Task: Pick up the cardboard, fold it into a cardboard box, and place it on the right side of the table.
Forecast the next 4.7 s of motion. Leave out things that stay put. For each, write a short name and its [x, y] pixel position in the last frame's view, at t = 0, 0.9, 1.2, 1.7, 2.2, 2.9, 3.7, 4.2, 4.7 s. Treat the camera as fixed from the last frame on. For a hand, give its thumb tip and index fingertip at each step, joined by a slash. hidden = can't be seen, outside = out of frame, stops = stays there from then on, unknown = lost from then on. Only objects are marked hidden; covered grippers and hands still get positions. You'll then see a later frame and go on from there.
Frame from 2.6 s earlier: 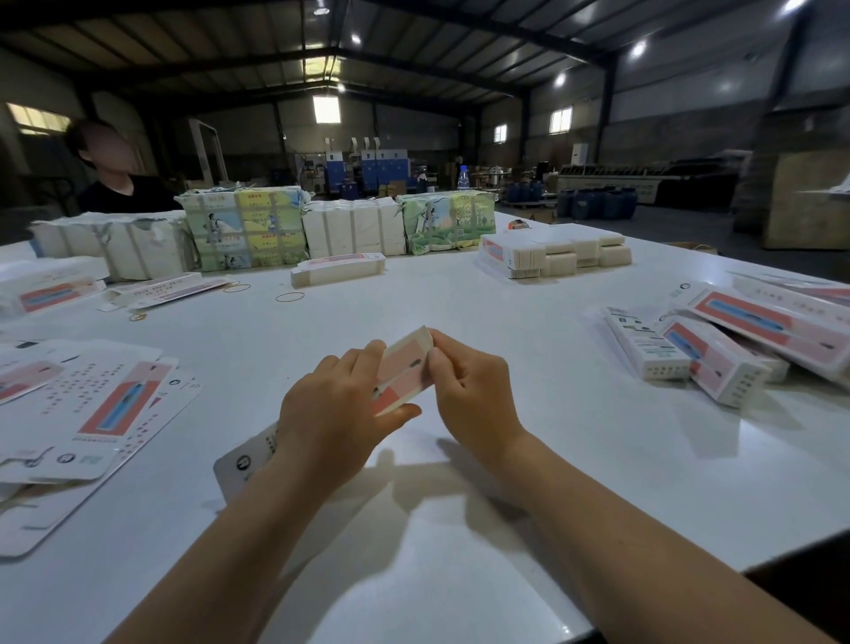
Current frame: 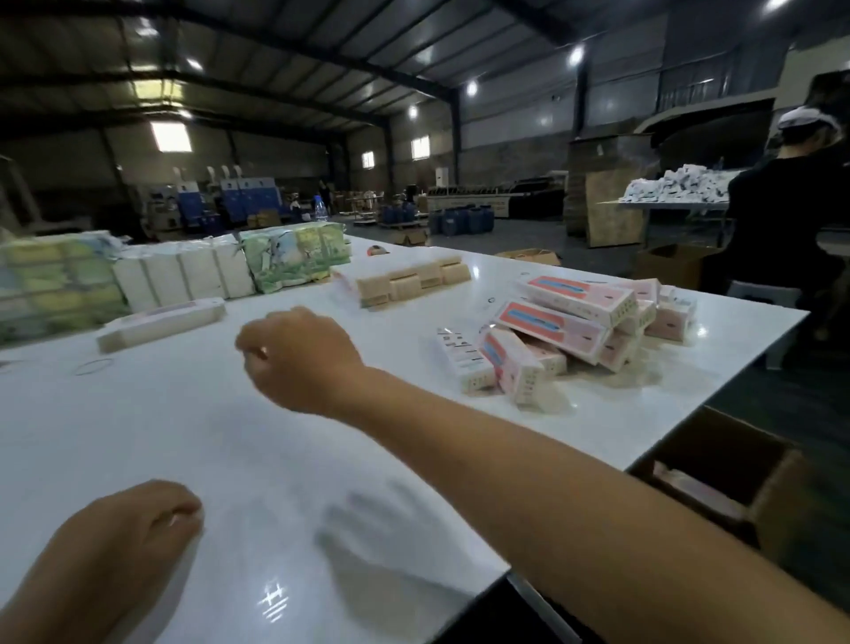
white and pink cardboard box: hidden outside outside outside [151, 499] [77, 523] [16, 539] [35, 544] [15, 524]
left hand: [191, 530]/[205, 512] outside outside outside [141, 492]/[159, 469] [231, 510]/[175, 409] [201, 526]/[132, 450] [206, 510]/[170, 425] [186, 471]/[131, 440]
right hand: [260, 341]/[255, 345] [191, 511]/[176, 529] [196, 518]/[178, 535] [189, 508]/[173, 524] [233, 441]/[228, 448] [224, 417]/[200, 435] [207, 473]/[179, 460] [238, 466]/[208, 463] [237, 420]/[224, 396]

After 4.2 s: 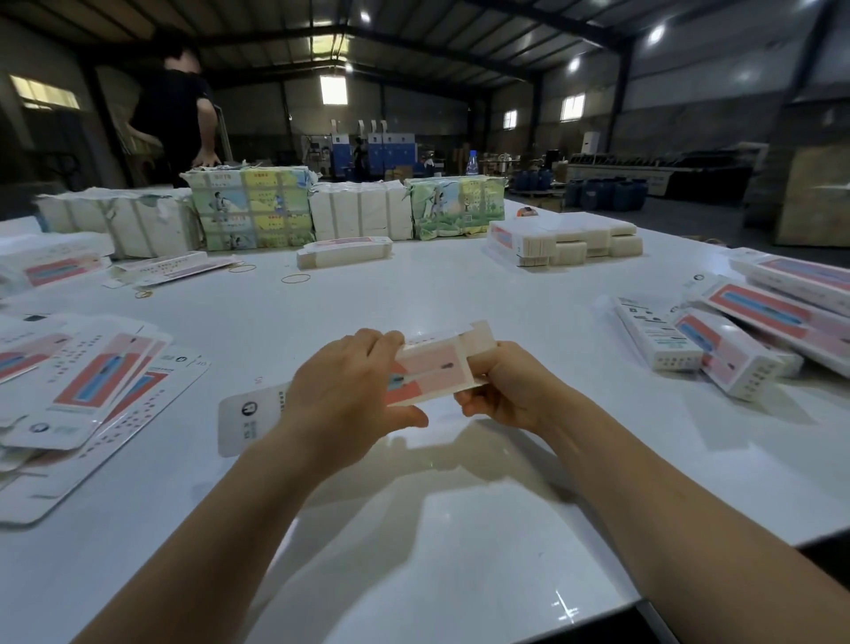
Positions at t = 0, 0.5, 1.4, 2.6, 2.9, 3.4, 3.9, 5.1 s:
white and pink cardboard box: [361, 389] [343, 371] [343, 386] [347, 385] [347, 384] [349, 386] [329, 391] outside
left hand: [431, 408]/[406, 329] [416, 371]/[369, 335] [424, 381]/[384, 336] [416, 401]/[375, 345] [413, 403]/[374, 345] [418, 411]/[378, 354] [402, 412]/[363, 360] unknown
right hand: [454, 379]/[429, 370] [455, 339]/[445, 315] [439, 350]/[442, 292] [447, 314]/[426, 313] [450, 325]/[429, 315] [461, 329]/[432, 329] [407, 378]/[431, 292] outside

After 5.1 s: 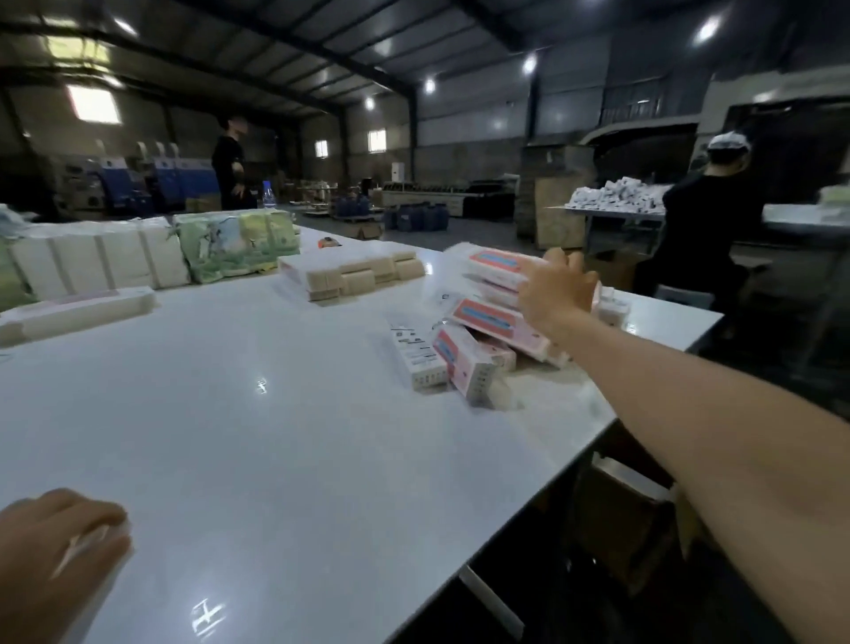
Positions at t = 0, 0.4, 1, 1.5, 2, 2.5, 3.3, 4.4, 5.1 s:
white and pink cardboard box: [515, 268] hidden hidden hidden hidden [522, 292] stops
right hand: [533, 280]/[534, 264] [493, 281]/[490, 251] [120, 502]/[110, 509] [113, 492]/[103, 503] [112, 496]/[102, 505] [195, 401]/[155, 423] [87, 465]/[62, 462] [158, 425]/[127, 404] [138, 438]/[126, 381]

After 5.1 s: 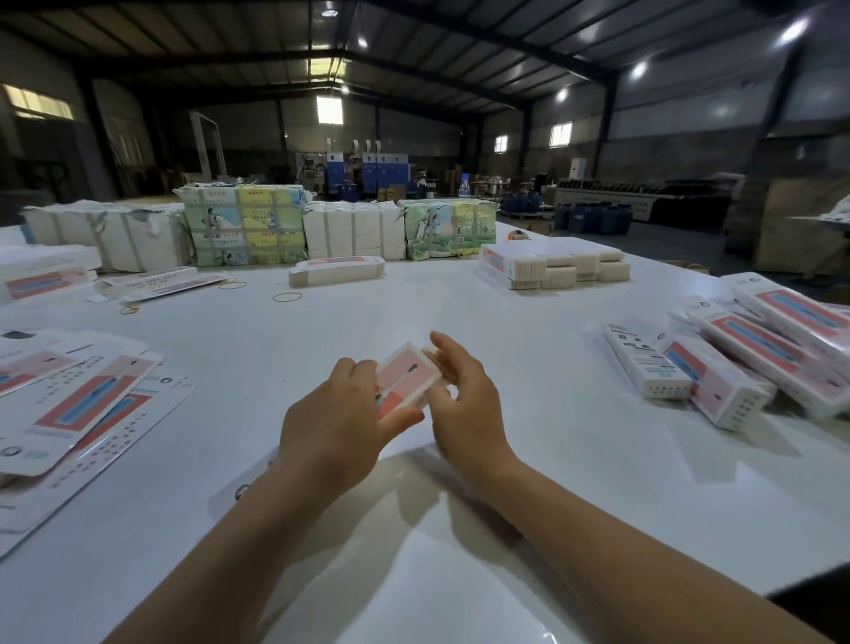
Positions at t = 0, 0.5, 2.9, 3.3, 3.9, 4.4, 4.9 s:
white and pink cardboard box: [348, 416] [347, 418] hidden hidden [761, 347] stops
white and pink cardboard box: [69, 402] [69, 402] [69, 402] [69, 402] [69, 402] [69, 402] [43, 413]
right hand: [432, 375]/[429, 328] [429, 368]/[421, 370] unknown

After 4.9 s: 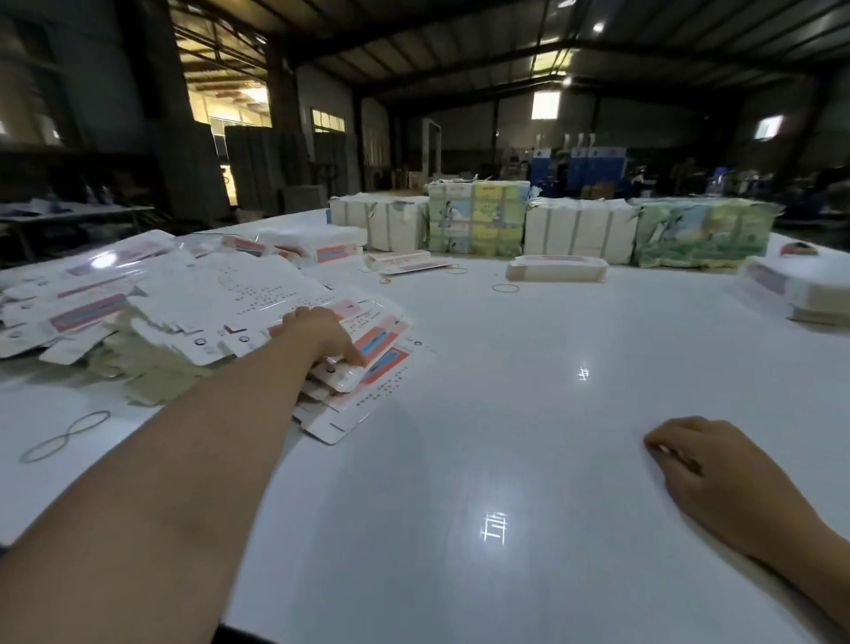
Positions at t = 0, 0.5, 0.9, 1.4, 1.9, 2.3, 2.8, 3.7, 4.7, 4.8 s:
white and pink cardboard box: [353, 345] [363, 325] [365, 311] [670, 416] [655, 431] [663, 423] [626, 424] [625, 421] [623, 431] [622, 430]
left hand: [366, 362]/[321, 323] [364, 333]/[339, 308] [360, 310]/[342, 300] [606, 386]/[633, 377] [725, 485]/[668, 366] [707, 484]/[669, 369] [693, 475]/[652, 392] [704, 462]/[664, 359] [734, 443]/[683, 348] [729, 440]/[686, 349]
right hand: [661, 455]/[645, 454] [659, 445]/[640, 445] [662, 440]/[640, 439] outside/[747, 379] [742, 391]/[721, 404] [736, 417]/[712, 397] [730, 439]/[680, 432] [728, 410]/[691, 386] [729, 394]/[716, 379] [740, 394]/[716, 369]

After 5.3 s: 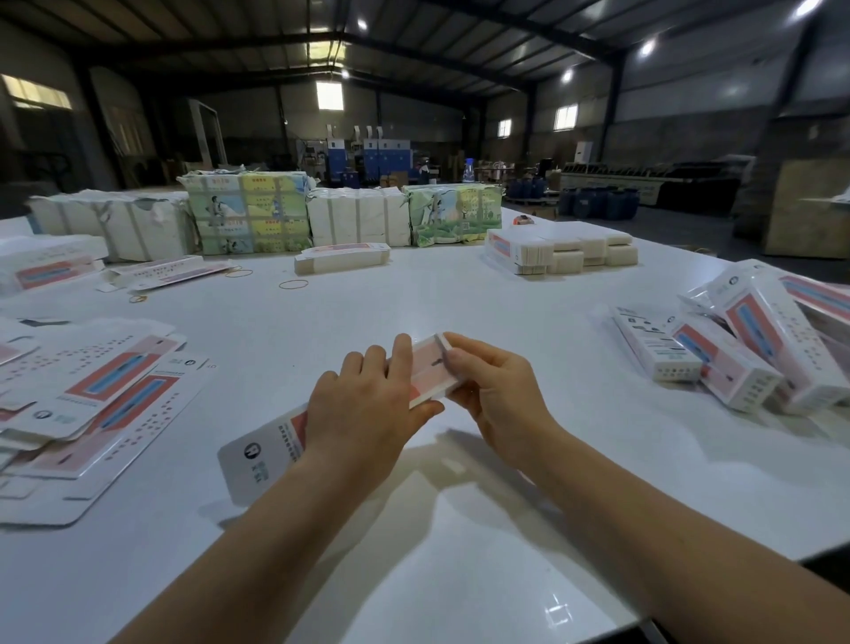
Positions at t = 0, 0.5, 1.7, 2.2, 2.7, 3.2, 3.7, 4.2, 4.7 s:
white and pink cardboard box: [345, 414] [355, 402] [329, 420] outside outside stops
white and pink cardboard box: [101, 376] [101, 376] [101, 376] [101, 376] [101, 376] [101, 376] [88, 377] [114, 355] [439, 386]
left hand: [440, 391]/[398, 322] [428, 409]/[393, 340] [417, 428]/[382, 360] unknown
right hand: [449, 350]/[434, 338] [465, 347]/[448, 332] [413, 420]/[400, 347] outside [736, 198]/[720, 167] [449, 409]/[436, 424] [451, 424]/[434, 422] [440, 414]/[427, 416] [455, 402]/[446, 396]

